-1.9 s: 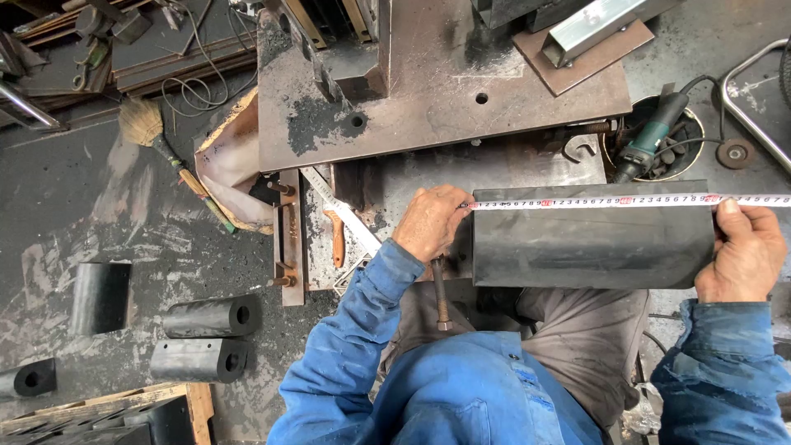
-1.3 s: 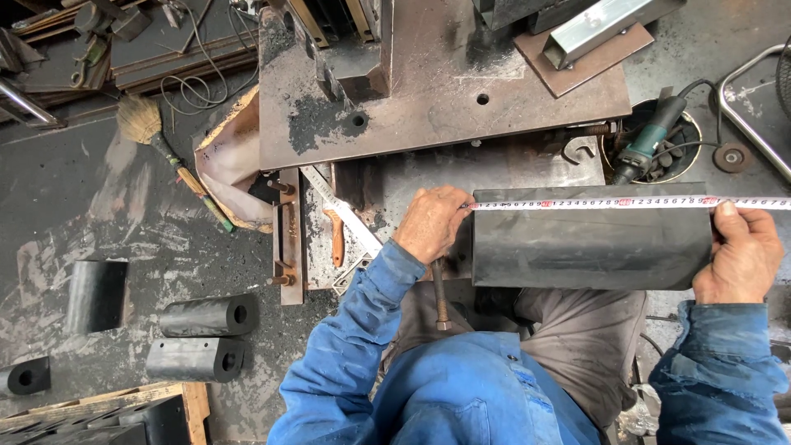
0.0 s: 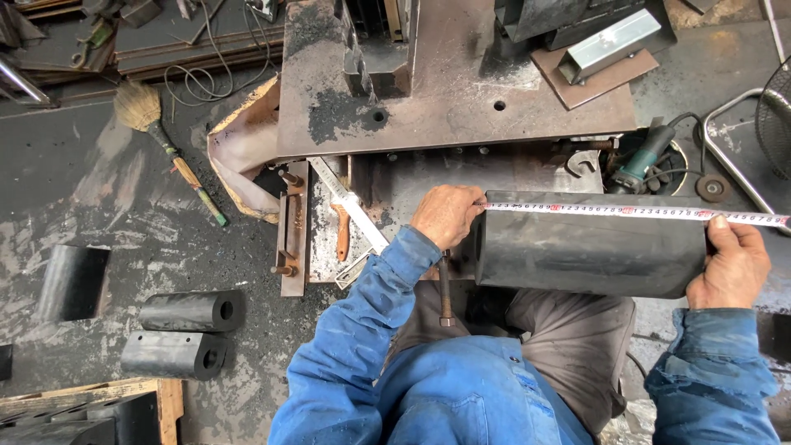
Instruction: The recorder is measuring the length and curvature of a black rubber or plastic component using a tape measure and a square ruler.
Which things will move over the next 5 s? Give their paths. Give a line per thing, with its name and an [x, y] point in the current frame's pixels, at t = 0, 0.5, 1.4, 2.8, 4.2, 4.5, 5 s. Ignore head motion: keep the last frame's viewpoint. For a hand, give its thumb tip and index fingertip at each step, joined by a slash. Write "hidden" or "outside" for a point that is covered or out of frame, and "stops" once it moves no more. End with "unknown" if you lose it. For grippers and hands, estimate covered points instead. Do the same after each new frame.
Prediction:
white tape measure strip: [633, 211] [606, 106] [556, 45] [591, 176] [620, 191] [618, 193] [611, 201]
black rubber D-shaped block: [593, 245] [575, 241] [656, 205] [558, 236] [587, 229] [585, 230] [572, 234]
left hand: [481, 208]/[481, 202] [467, 243]/[465, 240] [467, 209]/[465, 206] [459, 218]/[455, 215] [470, 214]/[469, 214] [468, 214]/[468, 215] [469, 214]/[462, 216]
right hand: [717, 222]/[720, 220] [673, 266]/[652, 272] [553, 220]/[616, 231] [649, 256]/[642, 249] [691, 195]/[686, 193] [687, 198]/[683, 192] [682, 206]/[675, 201]

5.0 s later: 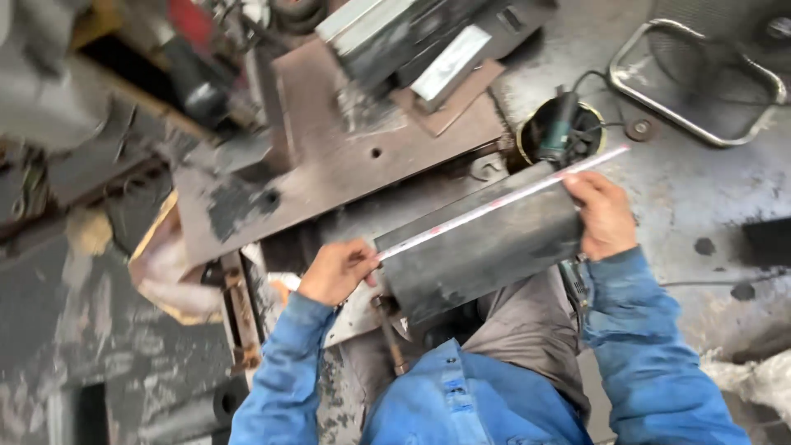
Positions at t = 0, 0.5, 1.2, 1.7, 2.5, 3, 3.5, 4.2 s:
left hand: [377, 263]/[373, 266] [370, 265]/[370, 266] [364, 267]/[365, 264] [365, 266]/[365, 264] [371, 260]/[367, 261] [371, 266]/[369, 264] [364, 265]/[362, 263] [360, 269]/[360, 267]
right hand: [571, 179]/[565, 175] [565, 184]/[558, 182] [563, 185]/[555, 184] [561, 186]/[556, 185] [565, 184]/[561, 179] [564, 185]/[563, 180] [558, 189]/[555, 185] [556, 189]/[549, 188]

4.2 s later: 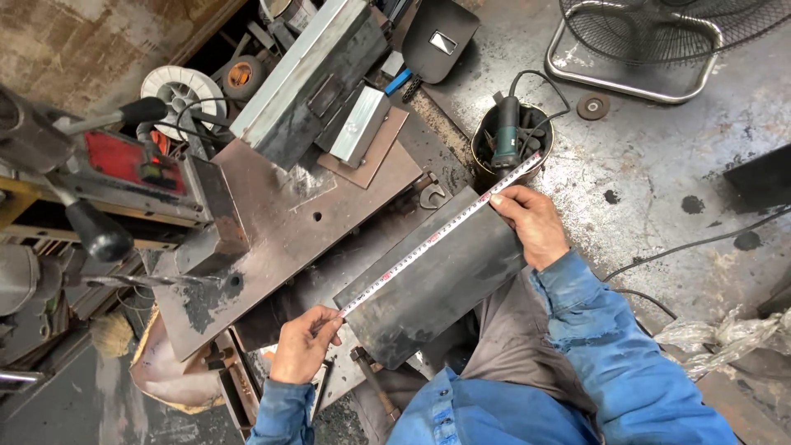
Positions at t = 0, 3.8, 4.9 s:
white tape measure strip: [441, 232] [637, 235] [400, 163]
black rubber D-shaped block: [760, 180] [688, 284] [524, 240]
left hand: [338, 323]/[339, 321] [514, 253]/[511, 249] [415, 272]/[420, 268]
right hand: [496, 200]/[491, 200] [674, 284]/[708, 296] [622, 209]/[605, 213]

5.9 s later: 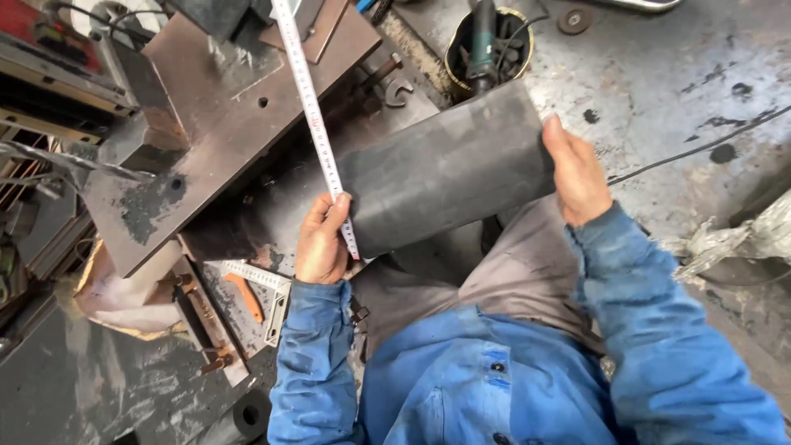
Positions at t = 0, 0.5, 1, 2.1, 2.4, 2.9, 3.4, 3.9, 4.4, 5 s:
white tape measure strip: [309, 105] [322, 106] [328, 107] [263, 74] [258, 83] [230, 104] [245, 68] [398, 48] [440, 93] [444, 127]
black rubber D-shaped block: [445, 171] [464, 173] [469, 171] [460, 212] [449, 188] [447, 209] [456, 198] [466, 162] [450, 168] [450, 187]
left hand: [343, 201]/[349, 199] [355, 197]/[362, 194] [361, 193]/[366, 190] [331, 230]/[334, 227] [326, 228]/[325, 225] [324, 236]/[325, 233] [336, 234]/[327, 226] [371, 222]/[364, 216] [332, 227]/[330, 225] [340, 237]/[343, 236]
right hand: [553, 126]/[525, 134] [566, 182]/[567, 147] [509, 209]/[599, 150] [512, 278]/[549, 222] [490, 241]/[527, 172] [471, 257]/[512, 176] [500, 231]/[541, 171] [529, 143]/[545, 123] [510, 118]/[520, 105] [508, 74]/[507, 77]

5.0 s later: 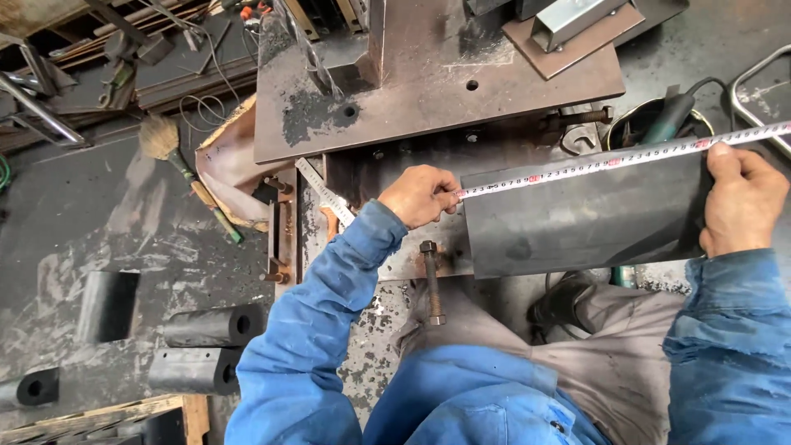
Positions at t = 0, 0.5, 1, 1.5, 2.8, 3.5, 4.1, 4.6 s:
white tape measure strip: [624, 161] [625, 161] [625, 163] [609, 172] [627, 174] [616, 173] [603, 175] [602, 175]
black rubber D-shaped block: [586, 216] [582, 215] [582, 214] [563, 213] [589, 208] [584, 213] [561, 214] [560, 215]
right hand: [716, 150]/[708, 153] [714, 152]/[709, 152] [709, 159]/[703, 163] [708, 165]/[693, 166] [706, 174]/[700, 169] [713, 172]/[708, 177] [696, 173]/[688, 170] [692, 174]/[685, 173]

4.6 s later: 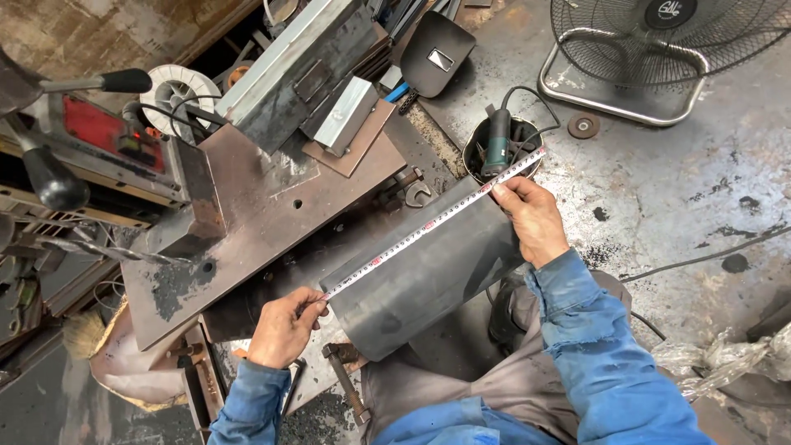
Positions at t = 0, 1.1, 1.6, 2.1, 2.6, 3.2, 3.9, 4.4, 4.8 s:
white tape measure strip: [435, 222] [313, 175] [303, 217] [278, 180] [438, 190] [439, 249] [376, 199] [432, 236] [442, 266]
black rubber D-shaped block: [423, 269] [421, 260] [467, 305] [424, 255] [426, 268] [424, 269] [394, 289] [407, 285] [415, 281]
left hand: [322, 305]/[323, 299] [328, 297]/[330, 294] [357, 334]/[364, 330] [324, 297]/[326, 290] [314, 359]/[316, 356] [325, 344]/[327, 341] [304, 338]/[310, 335] [320, 344]/[325, 343] [325, 349]/[329, 349]
right hand: [497, 190]/[493, 190] [468, 179]/[474, 177] [572, 242]/[541, 233] [521, 211]/[506, 182] [527, 256]/[503, 230] [513, 242]/[503, 225] [454, 264]/[426, 250] [471, 241]/[473, 222] [506, 229]/[505, 227]

